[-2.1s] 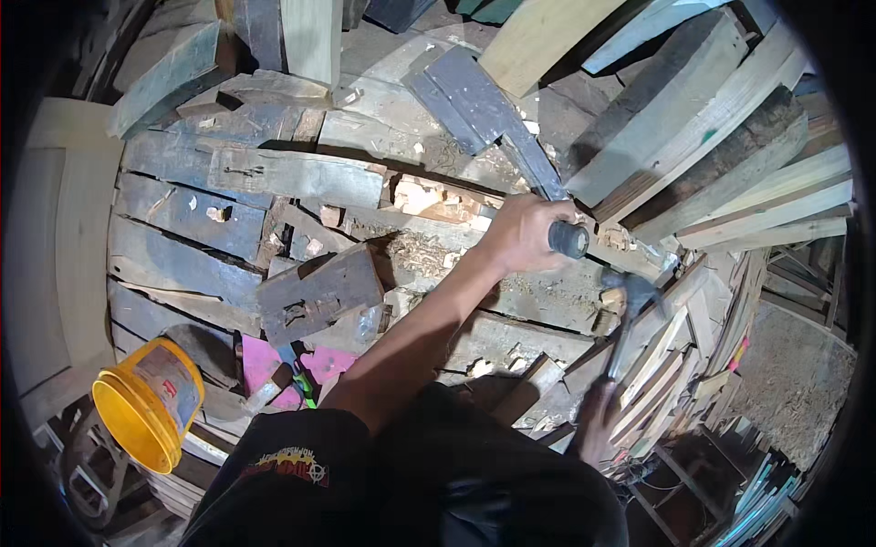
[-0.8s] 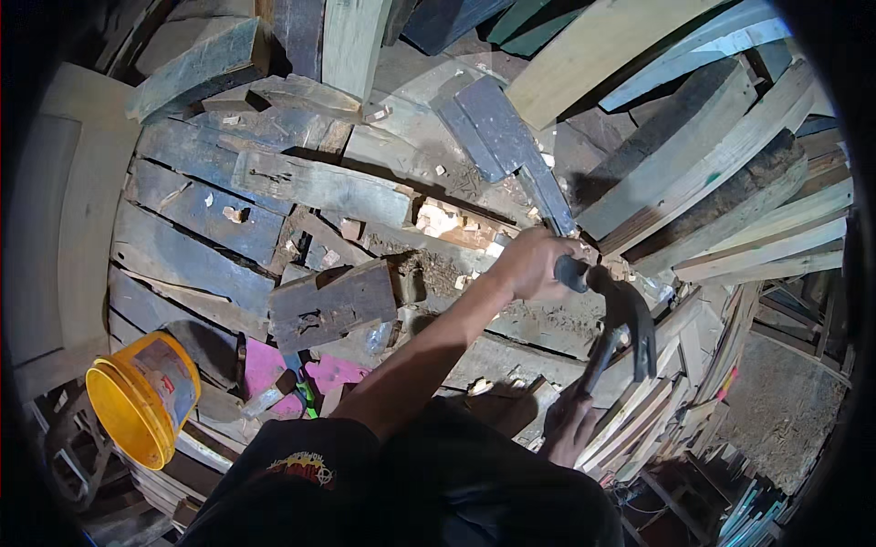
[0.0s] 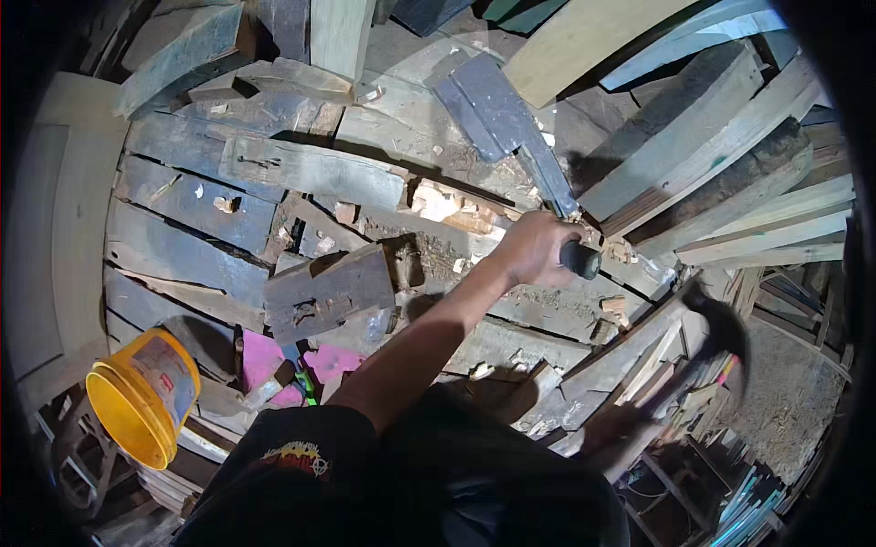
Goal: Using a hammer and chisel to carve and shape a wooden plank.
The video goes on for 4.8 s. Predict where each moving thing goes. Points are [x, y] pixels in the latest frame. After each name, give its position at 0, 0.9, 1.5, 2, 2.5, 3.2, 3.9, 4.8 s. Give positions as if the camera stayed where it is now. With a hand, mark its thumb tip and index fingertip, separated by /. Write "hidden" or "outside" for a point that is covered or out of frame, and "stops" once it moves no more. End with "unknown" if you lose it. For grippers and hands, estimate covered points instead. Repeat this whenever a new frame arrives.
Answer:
claw hammer: [684, 376] [736, 447] [735, 447] [646, 351] [629, 364] [610, 366] [603, 360] [662, 353]
left hand: [571, 279]/[578, 244] [565, 258]/[565, 247] [566, 259]/[561, 246] [569, 262]/[572, 247] [566, 261]/[560, 252] [611, 272]/[603, 261] [593, 259]/[584, 243] [579, 250]/[582, 239]
right hand: [657, 417]/[617, 420] [685, 447]/[647, 426] [714, 473]/[674, 440] [612, 399]/[610, 395] [614, 409]/[581, 417] [598, 413]/[568, 422] [595, 407]/[564, 420] [641, 394]/[612, 397]

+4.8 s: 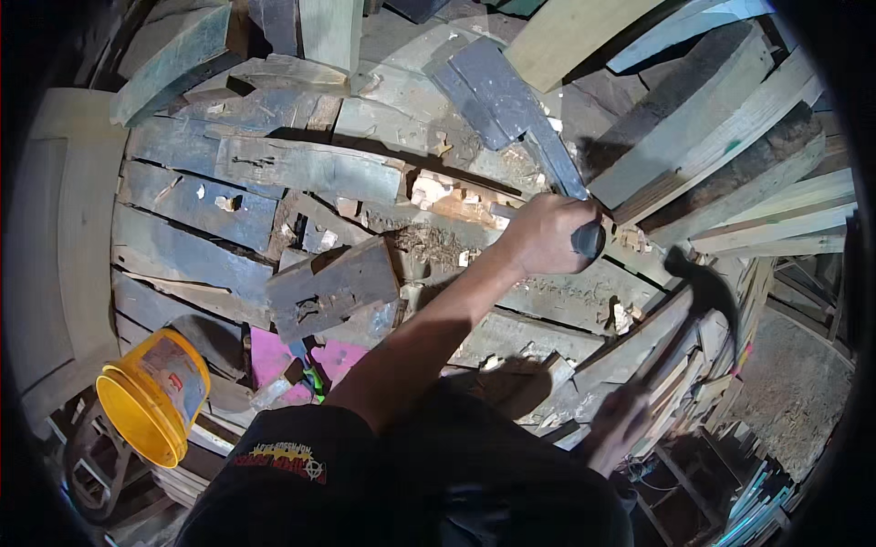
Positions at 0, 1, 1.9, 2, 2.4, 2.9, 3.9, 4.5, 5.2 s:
chisel with black handle: [575, 234] [572, 235] [574, 240] [576, 241] [570, 236] [560, 239] [531, 296] [571, 268] [581, 269]
claw hammer: [676, 349] [682, 360] [649, 348] [660, 352] [641, 370] [635, 365] [606, 367] [636, 377] [681, 396]
left hand: [589, 239]/[593, 228] [589, 250]/[583, 230] [583, 257]/[593, 228] [587, 254]/[595, 229] [592, 256]/[597, 231] [570, 257]/[596, 234] [577, 321]/[567, 308] [592, 299]/[599, 282] [588, 278]/[598, 264]
right hand: [654, 392]/[624, 393] [636, 381]/[607, 393] [628, 401]/[612, 393] [639, 404]/[612, 404] [631, 410]/[597, 417] [624, 412]/[586, 418] [606, 407]/[568, 411] [630, 421]/[590, 425] [642, 432]/[622, 417]

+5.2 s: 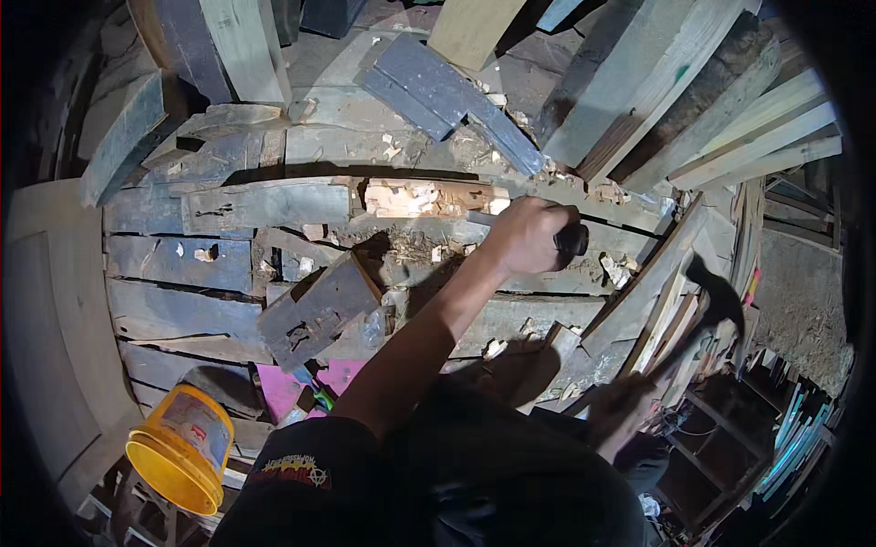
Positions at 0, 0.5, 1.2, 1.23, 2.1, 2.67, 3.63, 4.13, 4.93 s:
chisel with black handle: [554, 235] [547, 234] [543, 234] [543, 233] [543, 228] [538, 228] [538, 228] [535, 227] [525, 223]
claw hammer: [688, 342] [746, 387] [674, 351] [625, 328] [708, 371] [695, 360] [602, 313] [635, 325] [644, 322]
left hand: [563, 244]/[571, 226] [558, 247]/[567, 226] [557, 247]/[572, 222] [556, 248]/[569, 225] [566, 250]/[568, 221] [575, 257]/[566, 221] [566, 250]/[565, 219] [563, 249]/[560, 221] [554, 245]/[553, 220]
right hand: [655, 387]/[632, 376] [722, 419]/[683, 410] [651, 373]/[614, 381] [629, 373]/[603, 377] [706, 394]/[675, 394] [688, 385]/[652, 399] [588, 360]/[596, 348] [598, 355]/[604, 349] [630, 363]/[619, 363]

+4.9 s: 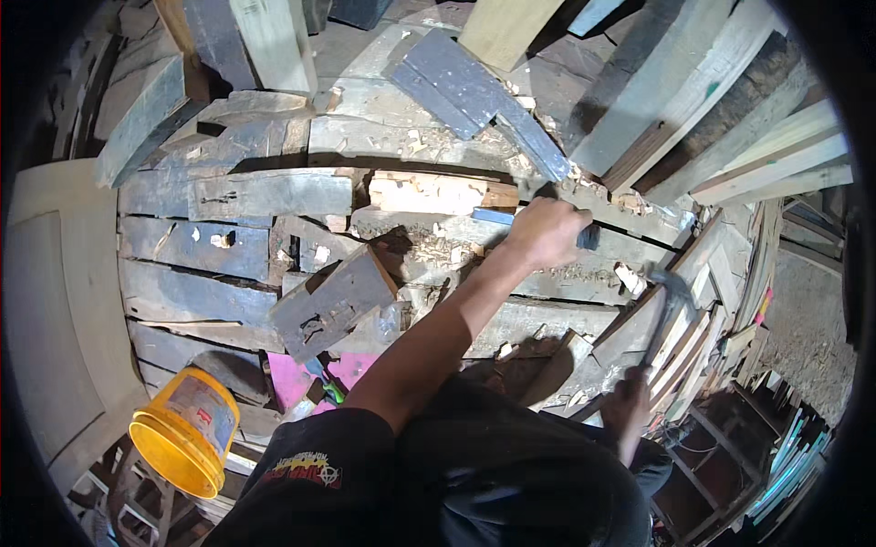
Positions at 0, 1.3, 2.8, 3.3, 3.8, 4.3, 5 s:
chisel with black handle: [547, 228] [324, 183] [389, 148] [431, 191] [519, 241] [524, 222] [522, 191]
claw hammer: [657, 336] [722, 443] [545, 339] [555, 321] [590, 289] [581, 288] [727, 294]
left hand: [575, 253]/[575, 228] [360, 165]/[355, 169] [428, 144]/[416, 151] [469, 172]/[451, 182] [549, 235]/[532, 231] [549, 211]/[533, 210] [537, 192]/[533, 171]
right hand: [639, 377]/[629, 375] [714, 495]/[693, 489] [546, 406]/[546, 392] [549, 384]/[555, 370] [596, 342]/[583, 345] [593, 340]/[580, 341] [675, 362]/[660, 331]

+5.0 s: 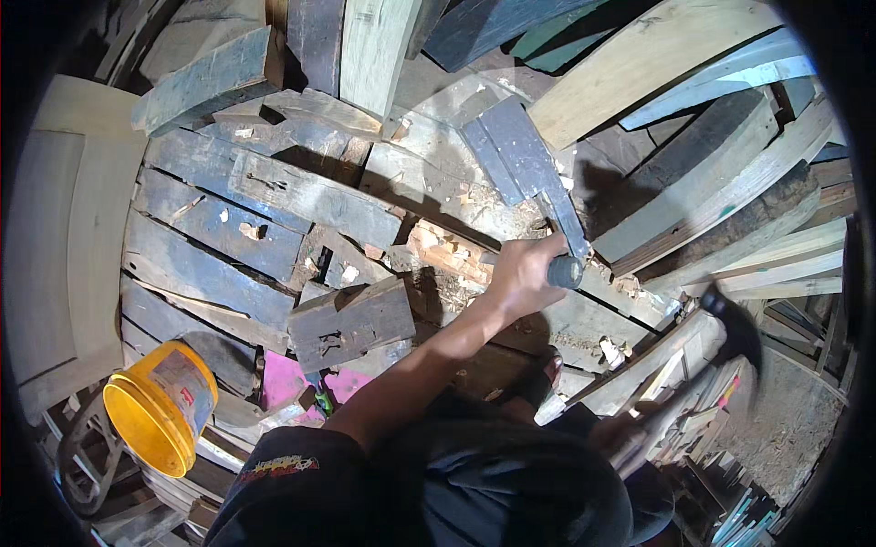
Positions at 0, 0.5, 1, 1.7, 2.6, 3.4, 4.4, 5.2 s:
chisel with black handle: [553, 269] [555, 275] [555, 278] [556, 280] [559, 283] [558, 262] [537, 296] [549, 294]
claw hammer: [695, 383] [736, 405] [748, 415] [717, 411] [625, 380] [623, 379] [610, 364] [614, 365]
left hand: [565, 273]/[567, 255] [566, 275]/[565, 261] [566, 276]/[560, 266] [564, 283]/[568, 261] [568, 280]/[567, 272] [571, 273]/[568, 247] [566, 293]/[560, 284] [564, 298]/[565, 273]
right hand: [645, 428]/[636, 403] [685, 433]/[674, 406] [687, 447]/[681, 413] [652, 442]/[651, 418] [582, 426]/[600, 421] [594, 424]/[594, 420] [574, 418]/[592, 410] [603, 416]/[583, 406]

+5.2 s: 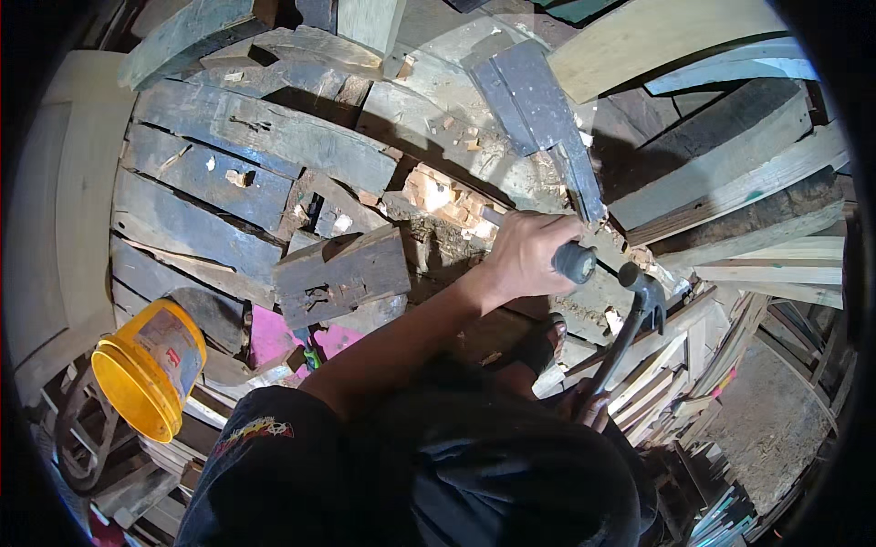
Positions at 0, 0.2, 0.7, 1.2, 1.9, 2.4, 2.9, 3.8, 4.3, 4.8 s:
chisel with black handle: [561, 256] [564, 236] [557, 252] [559, 245] [554, 239] [558, 239] [559, 240] [550, 236] [588, 303] [563, 270]
claw hammer: [623, 342] [660, 350] [608, 345] [687, 404] [611, 337] [651, 355] [739, 455] [628, 357] [607, 360] [615, 347]
left hand: [577, 262]/[580, 235] [583, 240]/[580, 222] [569, 256]/[569, 234] [571, 250]/[568, 232] [572, 248]/[567, 230] [570, 249]/[575, 224] [569, 247]/[577, 225] [576, 261]/[569, 233] [613, 335]/[598, 293] [601, 293]/[574, 262]
right hand: [606, 396]/[585, 383] [637, 402]/[620, 391] [581, 389]/[607, 375] [638, 443]/[621, 407] [590, 384]/[585, 370] [624, 393]/[611, 380] [686, 471]/[678, 430] [613, 399]/[598, 393] [600, 394]/[588, 388] [615, 391]/[582, 390]

